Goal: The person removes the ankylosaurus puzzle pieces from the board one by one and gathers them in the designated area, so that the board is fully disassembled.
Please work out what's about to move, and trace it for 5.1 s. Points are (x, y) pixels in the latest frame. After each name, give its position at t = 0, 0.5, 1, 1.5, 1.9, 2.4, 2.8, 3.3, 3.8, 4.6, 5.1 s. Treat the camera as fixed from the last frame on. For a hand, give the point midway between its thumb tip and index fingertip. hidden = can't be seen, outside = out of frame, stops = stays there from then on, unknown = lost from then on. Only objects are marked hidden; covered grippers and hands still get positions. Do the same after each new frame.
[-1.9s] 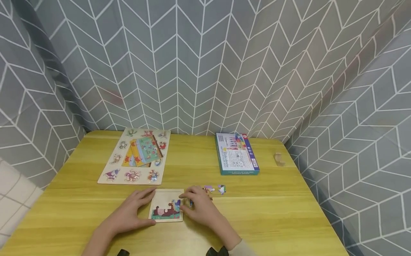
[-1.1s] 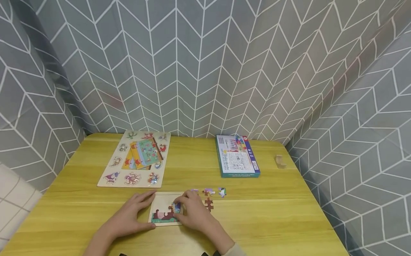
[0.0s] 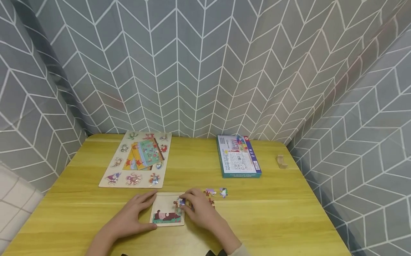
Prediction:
blue and brown jigsaw edge piece: (180, 203) (221, 200) (226, 203) stops
teal and brown jigsaw corner piece: (157, 218) (157, 218) (157, 218) (157, 218) (157, 218) (157, 218) (157, 218) (157, 216) (158, 215) (185, 212) (194, 220)
right hand: (178, 204) (219, 201) (224, 205) (224, 204) (214, 197) (172, 205) (156, 216) (155, 217) (156, 216) (183, 213) (193, 222)

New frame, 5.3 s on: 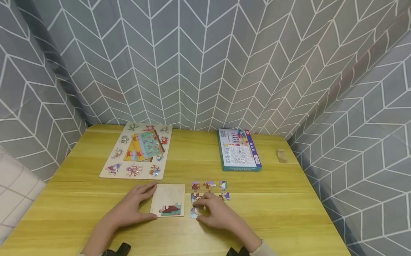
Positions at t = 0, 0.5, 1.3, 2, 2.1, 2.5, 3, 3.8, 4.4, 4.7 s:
brown, pink and teal jigsaw edge piece: (166, 210) (166, 210) (165, 212) (165, 212) (165, 211) (164, 210) (165, 208) (202, 204) (210, 215) (209, 215)
right hand: (192, 214) (181, 207) (163, 212) (162, 216) (161, 215) (161, 212) (161, 210) (199, 204) (208, 215) (203, 211)

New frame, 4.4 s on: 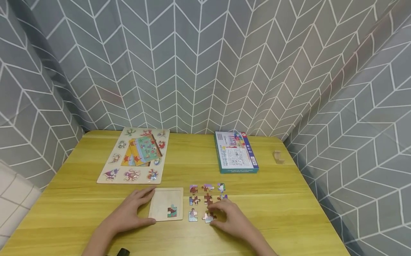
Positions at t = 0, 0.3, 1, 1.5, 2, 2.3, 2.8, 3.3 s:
green corner jigsaw piece with brown patch: (172, 211) (172, 211) (172, 211) (174, 210) (171, 208) (170, 209) (172, 207) (217, 210)
right hand: (207, 217) (202, 213) (167, 215) (169, 212) (167, 210) (167, 211) (170, 209) (214, 212)

